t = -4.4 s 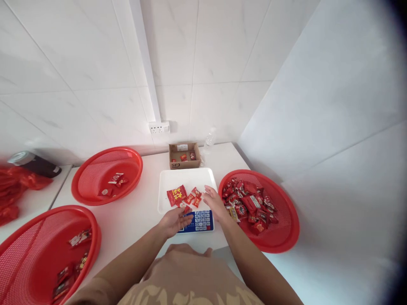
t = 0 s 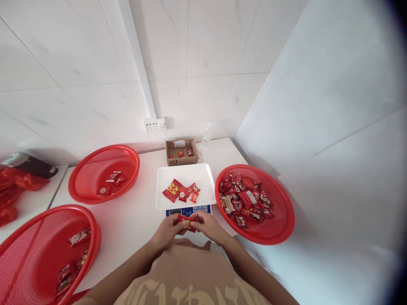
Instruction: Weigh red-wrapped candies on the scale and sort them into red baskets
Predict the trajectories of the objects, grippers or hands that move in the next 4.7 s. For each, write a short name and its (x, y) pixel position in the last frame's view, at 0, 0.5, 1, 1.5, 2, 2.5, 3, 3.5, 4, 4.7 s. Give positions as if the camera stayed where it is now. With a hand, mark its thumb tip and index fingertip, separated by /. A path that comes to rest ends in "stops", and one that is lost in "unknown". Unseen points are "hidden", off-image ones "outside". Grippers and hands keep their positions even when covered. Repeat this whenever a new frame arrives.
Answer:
small orange-red candy: (194, 194) (194, 194) (194, 194) (194, 194) (194, 194) (195, 197) (182, 214) (169, 216) (176, 222) hidden
red packet with cream label: (186, 222) (187, 222) (201, 195) (197, 186) (192, 185) (192, 185) (192, 185) (191, 184) (190, 188) (190, 188)
left hand: (190, 220)/(189, 223) (190, 222)/(189, 224) (177, 216)/(177, 211) (179, 202)/(176, 189) (170, 215)/(168, 203) (174, 221)/(174, 209) (187, 217)/(190, 213) (178, 211)/(178, 215) (182, 229)/(183, 220) (194, 240)/(190, 214)
right hand: (191, 224)/(189, 221) (191, 224)/(193, 226) (202, 197)/(202, 199) (201, 189)/(200, 190) (204, 192)/(202, 188) (195, 199)/(195, 195) (185, 221)/(184, 215) (194, 196)/(195, 182) (186, 214)/(184, 202) (188, 232)/(187, 231)

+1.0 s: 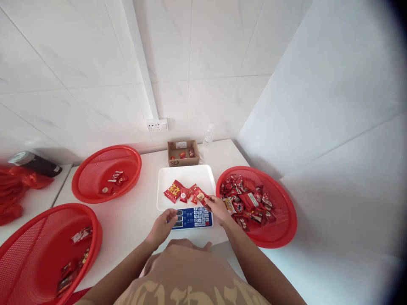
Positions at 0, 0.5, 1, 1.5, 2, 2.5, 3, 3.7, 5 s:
small orange-red candy: (195, 197) (195, 197) (195, 197) (196, 198) (183, 214) (170, 216) (176, 223) hidden hidden
red packet with cream label: (202, 197) (198, 187) (193, 186) (193, 186) (193, 186) (192, 185) (191, 189) stops
left hand: (177, 216)/(178, 212) (180, 203)/(177, 190) (170, 215)/(169, 204) (175, 222)/(175, 210) (188, 218)/(191, 214) (178, 212)/(179, 216) (182, 230)/(183, 221) (194, 241)/(191, 215) (189, 233)/(188, 225)
right hand: (203, 198)/(203, 200) (202, 190)/(201, 191) (204, 194)/(203, 189) (195, 200)/(196, 196) (186, 222)/(184, 216) (194, 197)/(196, 183) (187, 215)/(185, 203) (188, 233)/(187, 232) (226, 206)/(230, 198)

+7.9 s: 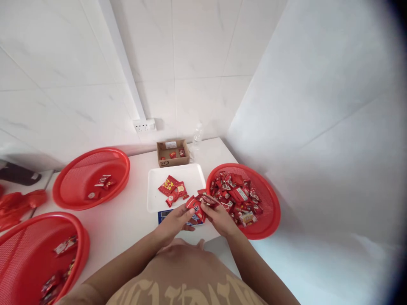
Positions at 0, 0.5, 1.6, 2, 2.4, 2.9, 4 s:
bright red packet with blue logo: (195, 209) (184, 201) (181, 208) (170, 214) (169, 223) (166, 223) (227, 194)
dark red packet with white print: (209, 201) (205, 202) (198, 215) (189, 221) (181, 238) (175, 244) hidden
left hand: (194, 207)/(198, 205) (183, 194)/(186, 194) (181, 198)/(183, 200) (171, 199)/(175, 207) (172, 234)/(181, 210) (160, 221)/(162, 234) (169, 214)/(170, 218)
right hand: (201, 203)/(198, 199) (199, 206)/(196, 207) (197, 207)/(198, 211) (184, 214)/(193, 214) (175, 223)/(179, 225) (171, 219)/(173, 225) (226, 196)/(232, 202)

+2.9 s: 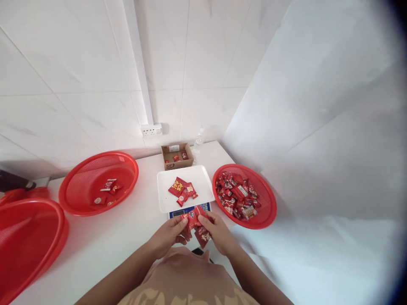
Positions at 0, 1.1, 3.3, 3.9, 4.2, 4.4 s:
bright red packet with blue logo: (193, 218) (233, 191) hidden hidden hidden hidden
round red plastic basket: (99, 183) (99, 183) (110, 187) (116, 196) stops
left hand: (189, 216)/(189, 228) (189, 211)/(188, 215) (85, 212)/(83, 209) (139, 205)/(139, 195) (184, 206)/(186, 198) (184, 204)/(189, 199)
right hand: (198, 213)/(197, 220) (233, 192)/(239, 198) (228, 206)/(228, 206) (209, 197)/(206, 191) (193, 197)/(186, 188) (195, 194)/(191, 190)

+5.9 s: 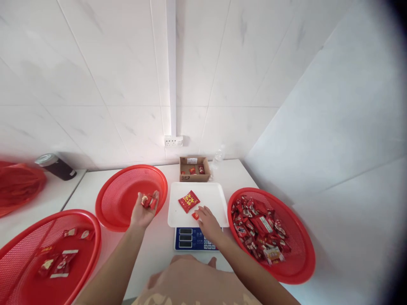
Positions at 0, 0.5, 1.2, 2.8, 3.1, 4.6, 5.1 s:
large red packet with yellow lettering: (189, 201) (190, 199) (188, 231) (133, 211) stops
small red candy with round white logo: (153, 202) (156, 190) stops
red packet with cream label: (146, 200) (128, 191) stops
left hand: (142, 194)/(150, 193) (189, 200)/(186, 192) (194, 227)/(195, 213) (158, 214)/(162, 209) (160, 217)/(162, 213) (168, 222)/(169, 219) (175, 221)/(176, 216)
right hand: (201, 221)/(193, 211) (201, 219)/(197, 215) (192, 219)/(190, 219) unknown

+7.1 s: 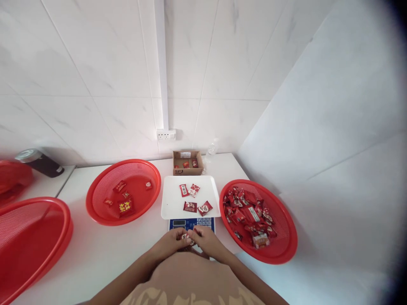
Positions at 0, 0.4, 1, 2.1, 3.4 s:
red and white candy packet: (187, 237) (185, 232) (173, 224) (177, 230) (175, 227)
dark red candy with white lettering: (205, 208) (205, 208) (202, 200) (203, 203) (205, 203)
left hand: (192, 240)/(191, 240) (188, 233)/(184, 233) (175, 223)/(174, 226) (180, 229)/(179, 230) (178, 223)/(178, 220)
right hand: (188, 230)/(196, 240) (190, 230)/(195, 238) (200, 208)/(197, 200) (197, 216)/(196, 206) (228, 219)/(226, 223)

